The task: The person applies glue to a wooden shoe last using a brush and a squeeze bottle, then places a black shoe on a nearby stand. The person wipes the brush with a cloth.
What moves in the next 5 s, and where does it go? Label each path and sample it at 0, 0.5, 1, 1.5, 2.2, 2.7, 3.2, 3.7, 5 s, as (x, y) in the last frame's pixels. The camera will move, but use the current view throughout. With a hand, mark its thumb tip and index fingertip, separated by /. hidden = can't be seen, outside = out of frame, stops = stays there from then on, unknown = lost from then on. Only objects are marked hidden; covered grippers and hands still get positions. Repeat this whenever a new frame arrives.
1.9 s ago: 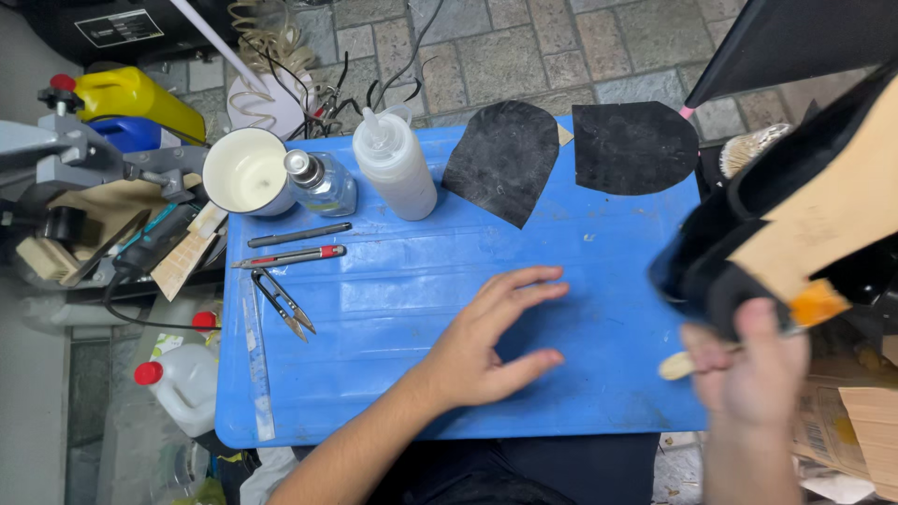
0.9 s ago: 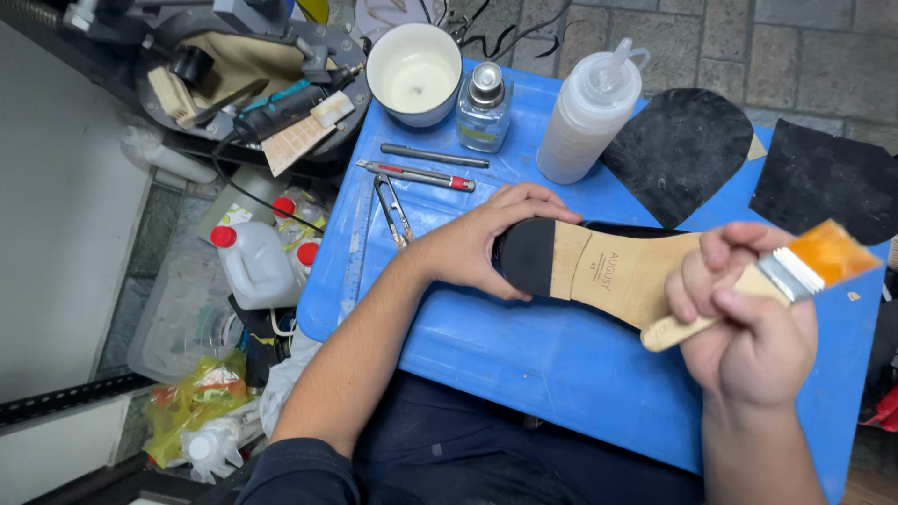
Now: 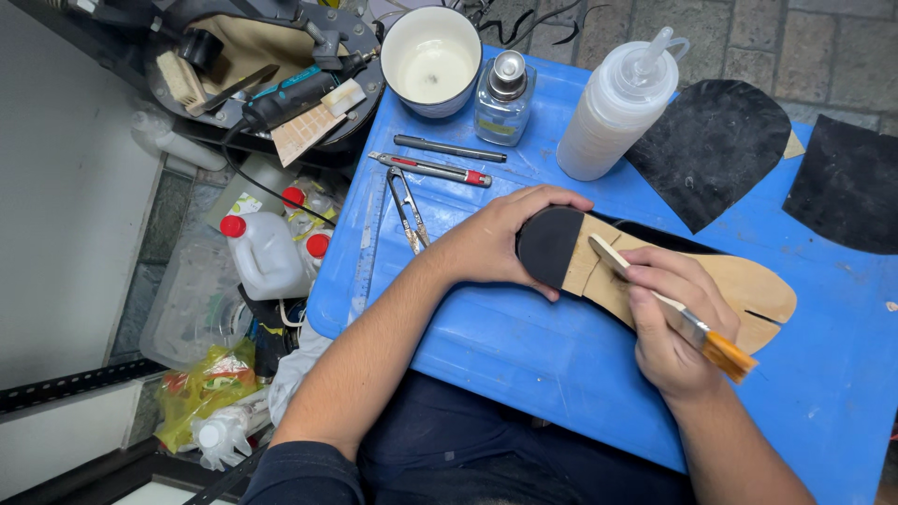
black shoe with tan sole: (648, 278) (642, 286) (641, 299) (634, 294) (614, 299) (611, 303) (612, 305) (633, 282) (650, 250)
wooden brush with orange bristles: (676, 311) (710, 259) (675, 179) (653, 172) (625, 175) (628, 174) (651, 189) (697, 231) (706, 275)
left hand: (558, 303)/(591, 204) (563, 308)/(594, 204) (555, 312)/(602, 221) (560, 311)/(597, 219) (559, 313)/(588, 218) (562, 312)/(589, 216) (566, 315)/(599, 220) (570, 312)/(594, 207) (586, 284)/(579, 183)
right hand: (647, 284)/(649, 271) (668, 254)/(690, 235) (626, 223)/(732, 150) (608, 229)/(617, 215) (594, 244)/(608, 220) (601, 243)/(609, 224) (616, 242)/(626, 237) (655, 271)/(648, 251) (641, 289)/(680, 282)

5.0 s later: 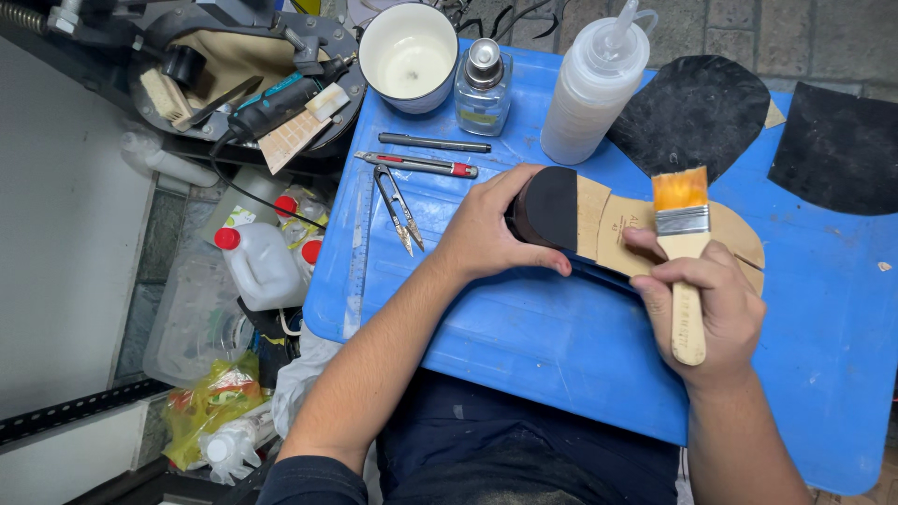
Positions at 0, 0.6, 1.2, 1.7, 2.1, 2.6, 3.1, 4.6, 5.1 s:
black shoe with tan sole: (629, 236) (624, 231) (622, 231) (626, 231) (630, 248) (646, 238) (641, 285) (642, 274) (633, 248)
wooden brush with orange bristles: (683, 255) (681, 252) (678, 250) (678, 261) (708, 263) (737, 281) (789, 213) (826, 225) (766, 270)
left hand: (571, 275)/(556, 177) (533, 189)/(544, 180) (570, 277)/(539, 154) (571, 235)/(544, 154) (555, 204)/(547, 176) (575, 246)/(559, 156) (542, 294)/(570, 186) (579, 200)/(532, 182) (576, 184)/(552, 182)
right hand: (623, 275)/(660, 264) (613, 256)/(652, 262) (612, 253)/(650, 260) (614, 254)/(649, 266) (650, 248)/(666, 268) (682, 260)/(698, 279) (729, 244)/(762, 231) (780, 251)/(787, 221) (785, 314)/(755, 284)

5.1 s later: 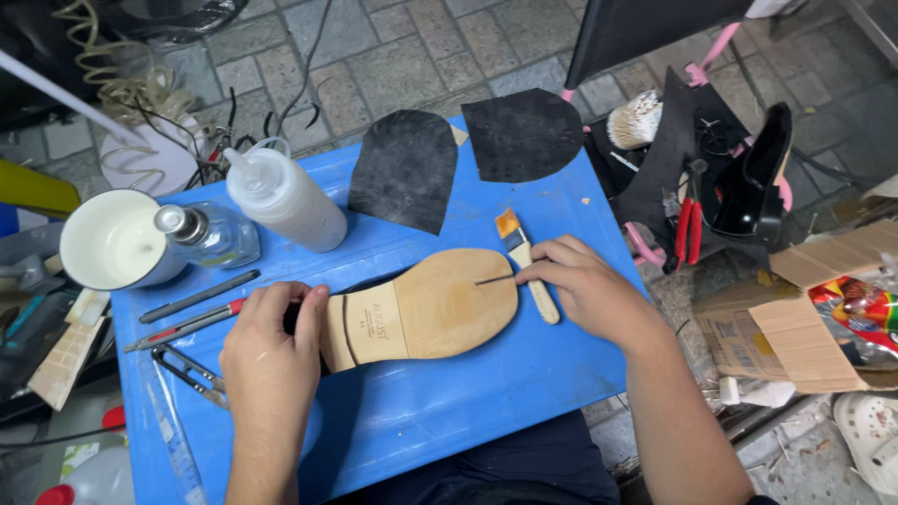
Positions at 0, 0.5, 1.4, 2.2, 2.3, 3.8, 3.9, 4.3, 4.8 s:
black shoe with tan sole: (404, 311) (405, 305) (402, 316) (398, 322) (399, 323) (416, 331) (398, 347) (356, 421) (368, 413)
rectangular tan leather scrap: hidden hidden (639, 217) (639, 217) (639, 217) hidden (463, 244) (339, 310) (339, 338)
half-round tan leather scrap: hidden hidden (667, 194) hidden hidden hidden hidden hidden (434, 270)
large black rubber sheet: (665, 161) (665, 161) (709, 156) (726, 155) (726, 155) hidden hidden hidden hidden
left hand: (321, 292)/(307, 297) (315, 293)/(302, 307) (314, 294)/(300, 303) (311, 297)/(298, 305) (314, 297)/(301, 304) (259, 319)/(326, 311) (241, 347)/(312, 327) (212, 396)/(274, 389) (243, 370)/(280, 369)
right hand: (555, 287)/(522, 278) (576, 264)/(563, 259) (698, 195)/(701, 168) (653, 206)/(673, 183) (657, 205)/(674, 181) unknown

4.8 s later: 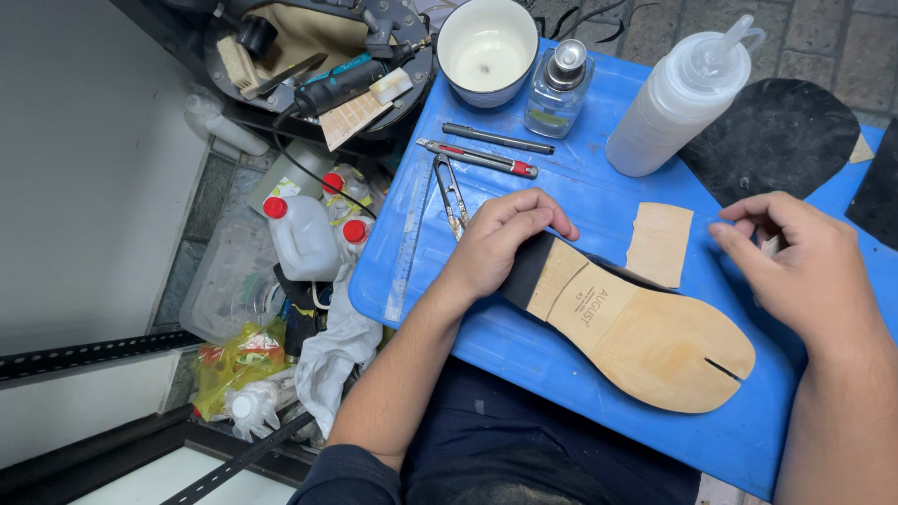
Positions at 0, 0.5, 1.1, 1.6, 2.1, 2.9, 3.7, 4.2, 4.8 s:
black shoe with tan sole: (629, 330) (623, 336) (620, 327) (638, 317) (652, 337) (643, 340) (656, 345) (676, 338) (672, 338)
white squeeze bottle: (676, 105) (676, 105) (676, 105) (689, 109) (727, 182) (758, 169) (826, 211) (821, 208) (814, 230)
half-round tan leather scrap: (769, 250) (745, 256) stops
left hand: (545, 212)/(565, 233) (521, 255)/(520, 260) (509, 195)/(520, 245) (587, 211)/(530, 219) (658, 252)/(638, 188) (649, 224)/(623, 214) (643, 168)/(640, 188) (641, 226)/(640, 224) (612, 236)/(614, 241)
right hand: (715, 235)/(729, 218) (700, 264)/(719, 229) (680, 266)/(696, 193) (654, 156)/(704, 76) (690, 212)/(751, 134) (782, 179)/(735, 164) (817, 214)/(773, 190) (822, 223)/(798, 190) (778, 277)/(809, 224)

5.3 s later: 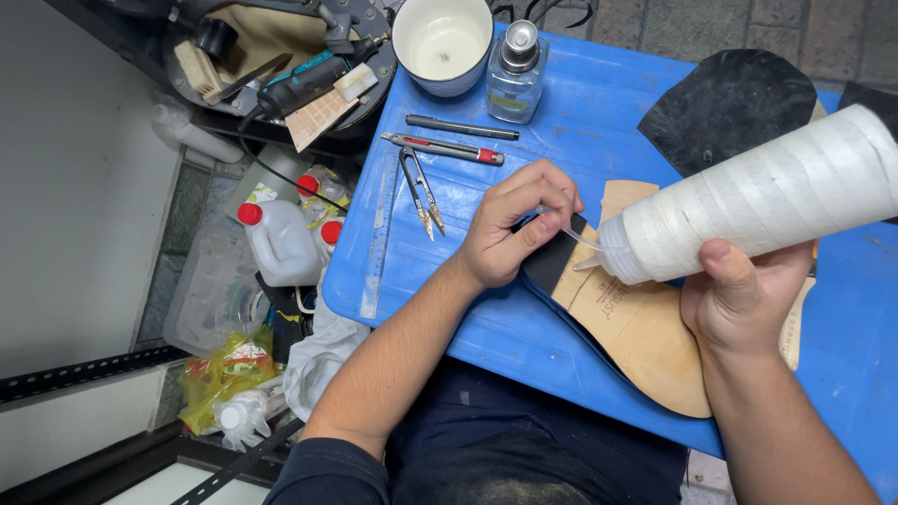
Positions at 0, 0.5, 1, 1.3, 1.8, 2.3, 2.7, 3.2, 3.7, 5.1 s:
black shoe with tan sole: (624, 316) (623, 316) (621, 315) (619, 315) (621, 316) (623, 317) (624, 313) (630, 312) (601, 297) (603, 301)
wooden brush with orange bristles: (797, 306) (797, 306) (797, 306) (797, 306) (797, 306) (797, 306) (797, 306) (797, 306) (797, 306) (713, 270)
white squeeze bottle: (751, 196) (760, 194) (759, 194) (745, 198) (764, 182) (762, 180) (745, 178) (796, 175) (885, 162) (794, 167)
left hand: (558, 218)/(562, 222) (562, 222)/(566, 223) (565, 220)/(573, 212) (562, 220)/(574, 203) (577, 242)/(566, 231) (581, 246)/(557, 240) (573, 238)/(566, 209) (538, 207)/(561, 195) (498, 174)/(542, 188) (492, 164)/(543, 195)
right hand: (712, 244)/(747, 198) (724, 235)/(779, 187) (725, 234)/(784, 190) (717, 238)/(764, 189) (769, 217)/(763, 172) (763, 213)/(755, 170) (724, 212)/(713, 179) (888, 176)/(769, 160) outside/(766, 186) (762, 291)/(808, 276)

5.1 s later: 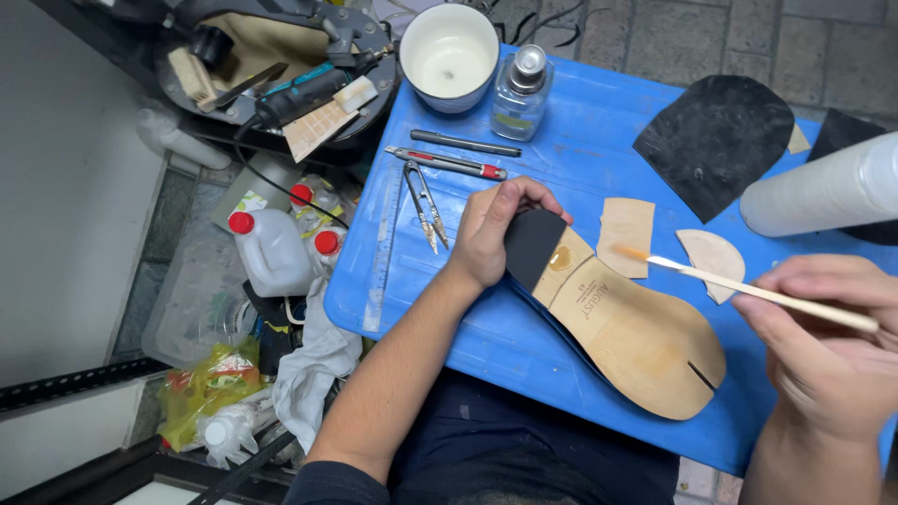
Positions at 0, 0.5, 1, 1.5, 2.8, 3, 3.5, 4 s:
wooden brush with orange bristles: (741, 288) (655, 247) (638, 213) (641, 202) (634, 254) (638, 253) (651, 258) (646, 267)
right hand: (758, 307)/(800, 294) (639, 269)/(646, 238) (618, 230)/(628, 207) (618, 217)/(630, 197) (605, 255)/(625, 236) (625, 256)/(627, 239) (625, 266)/(629, 245) (619, 278)/(626, 255)

